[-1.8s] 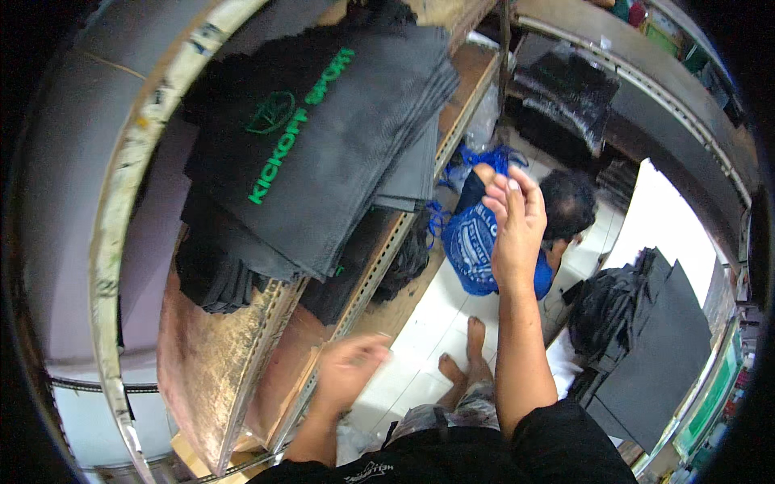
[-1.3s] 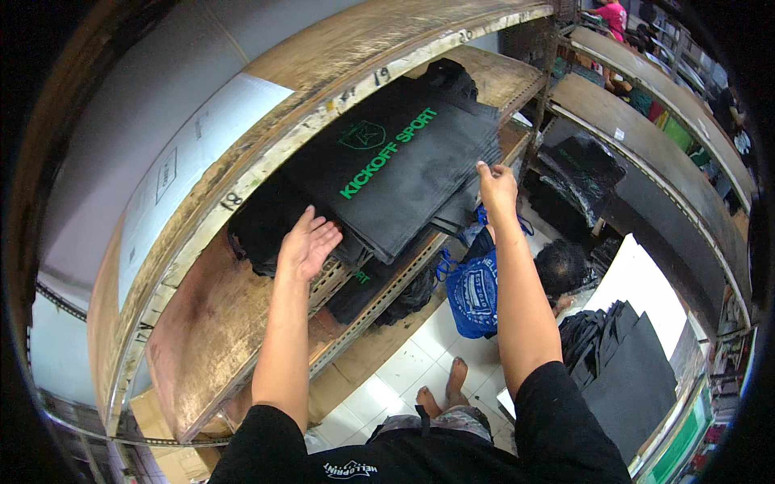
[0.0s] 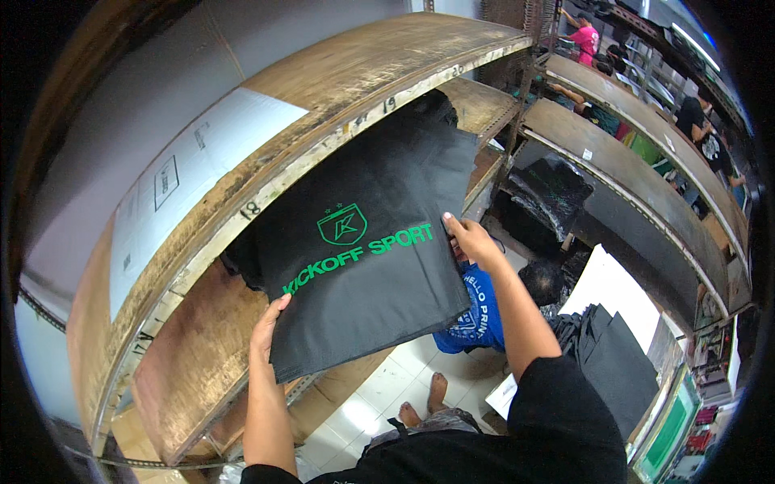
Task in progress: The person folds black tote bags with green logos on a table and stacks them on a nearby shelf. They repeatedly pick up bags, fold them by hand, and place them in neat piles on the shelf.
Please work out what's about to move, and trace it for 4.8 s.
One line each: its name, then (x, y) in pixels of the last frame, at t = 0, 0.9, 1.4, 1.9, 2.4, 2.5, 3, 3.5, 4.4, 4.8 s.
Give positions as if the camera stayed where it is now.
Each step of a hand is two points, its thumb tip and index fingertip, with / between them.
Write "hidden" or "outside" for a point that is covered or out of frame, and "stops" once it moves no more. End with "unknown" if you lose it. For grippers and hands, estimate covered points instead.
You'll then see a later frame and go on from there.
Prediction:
stack of black tote bags with green logos: (357, 248) (352, 283) (509, 334) (641, 344) (646, 365) (637, 378) (620, 379) (578, 377) (580, 381) (583, 382)
left hand: (284, 297)/(291, 299) (284, 347)/(279, 320) (427, 408)/(428, 369) (586, 365)/(590, 346) (628, 362)/(632, 345) (629, 367)/(630, 345) (628, 339)/(625, 319) (588, 354)/(577, 348) (554, 377)/(543, 351) (546, 403)/(542, 371)
right hand: (446, 213)/(454, 232) (418, 223)/(437, 218) (630, 345)/(631, 321) (689, 412)/(697, 404) (666, 434)/(676, 421) (662, 428)/(673, 414) (667, 392)/(663, 386) (603, 420)/(614, 412) (602, 441)/(610, 427) (597, 441)/(614, 427)

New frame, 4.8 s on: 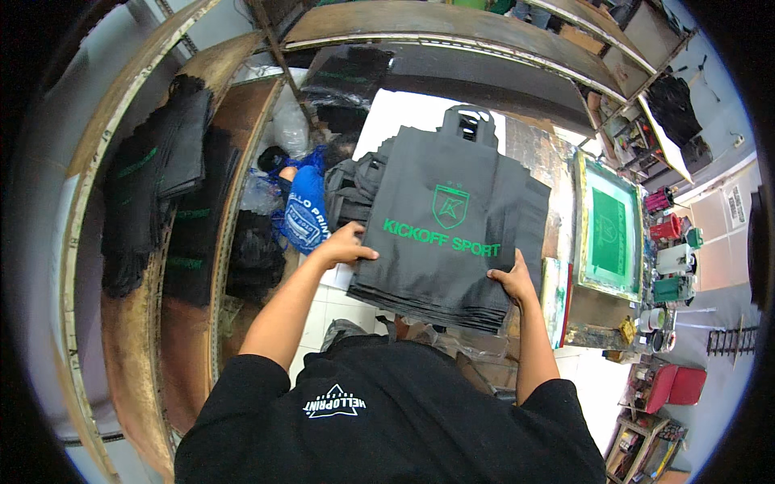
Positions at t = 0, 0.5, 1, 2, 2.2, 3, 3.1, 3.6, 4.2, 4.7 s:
stack of black tote bags with green logos: (446, 220) (445, 218) (519, 122) (359, 171) (307, 204) (242, 209) (239, 200) (252, 164) (253, 140) (246, 147)
left hand: (375, 256)/(361, 228) (411, 206)/(393, 200) (440, 161)/(420, 143) (318, 155)/(301, 135) (266, 201)/(260, 187) (221, 213)/(219, 214) (219, 206)/(214, 208) (207, 205)/(200, 207) (208, 210)/(198, 209) (207, 212)/(199, 212)
right hand: (491, 272)/(507, 249) (493, 224)/(504, 225) (535, 200)/(551, 190) (475, 179)/(481, 165) (397, 201)/(404, 190) (281, 194)/(288, 187) (276, 184)/(283, 179) (264, 150)/(268, 146) (244, 127)/(248, 127) (241, 135)/(246, 130)

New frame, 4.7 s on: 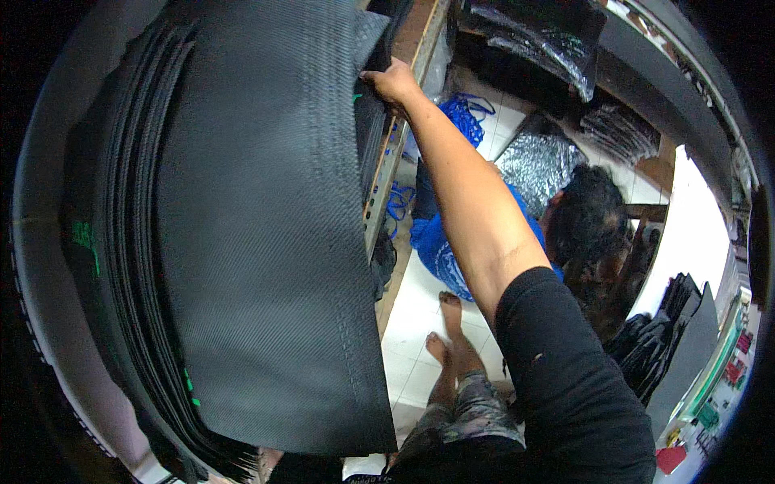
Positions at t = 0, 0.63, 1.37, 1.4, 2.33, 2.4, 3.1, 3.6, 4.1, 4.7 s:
stack of black tote bags with green logos: (371, 109) (322, 105) (417, 79) stops
stack of black tote bags with green logos: (109, 260) (109, 260) (109, 260) (109, 260) (109, 260) (109, 260) (109, 260) (150, 311) (152, 417) hidden
left hand: (291, 253)/(270, 244) (295, 257)/(271, 251) (295, 256)/(271, 245) (298, 256)/(274, 245) (251, 475)/(253, 461) (250, 473)/(254, 461) outside outside/(346, 481) (334, 472)/(352, 457) outside/(419, 435)
right hand: (352, 77)/(361, 66) (338, 80)/(353, 68) (441, 167)/(450, 164) (443, 192)/(452, 188) outside/(495, 468) outside (123, 229)/(182, 172) (116, 257)/(173, 190) (131, 412)/(106, 328) unknown

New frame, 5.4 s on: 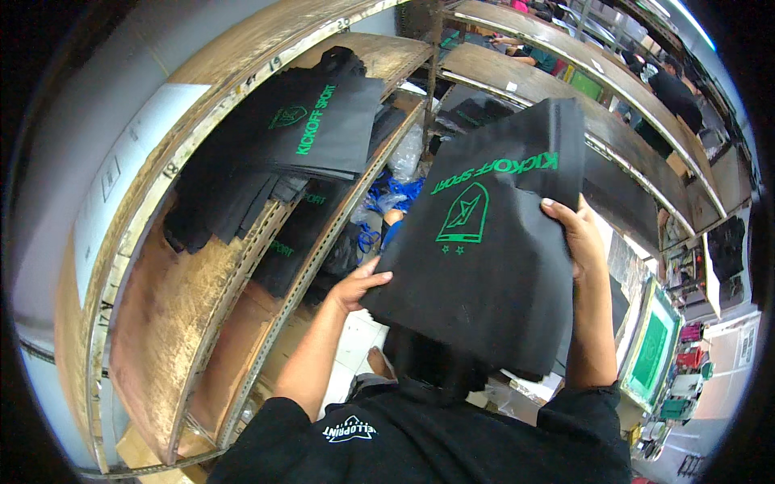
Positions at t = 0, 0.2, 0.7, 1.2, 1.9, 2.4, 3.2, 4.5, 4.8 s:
stack of black tote bags with green logos: (475, 236) (440, 232) (398, 250) (408, 249) (407, 247) (398, 254) (488, 211) (585, 281) (517, 240)
left hand: (389, 275)/(396, 257) (357, 268)/(356, 249) (313, 291)/(309, 268) (266, 292)/(310, 279) (323, 292)/(314, 279) (318, 290)/(304, 276) (390, 282)/(385, 271) (410, 187)/(415, 137) (407, 100)/(390, 88)
right hand: (544, 204)/(547, 184) (507, 226)/(512, 211) (463, 250)/(463, 234) (472, 255)/(471, 241) (469, 257)/(468, 244) (452, 262)/(455, 246) (563, 215)/(567, 187) (634, 223)/(617, 170) (563, 144)/(578, 89)

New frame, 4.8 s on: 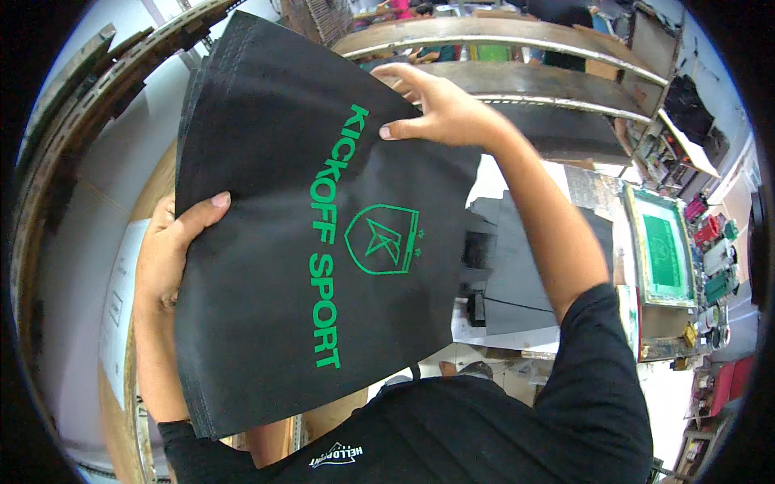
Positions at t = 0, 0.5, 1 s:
stack of black tote bags with green logos: (345, 236) (312, 260) (264, 315)
left hand: (220, 199)/(223, 191) (202, 231)/(195, 228) (164, 326)/(156, 321)
right hand: (388, 134)/(385, 81) (428, 297)/(401, 316) (372, 290)/(347, 304)

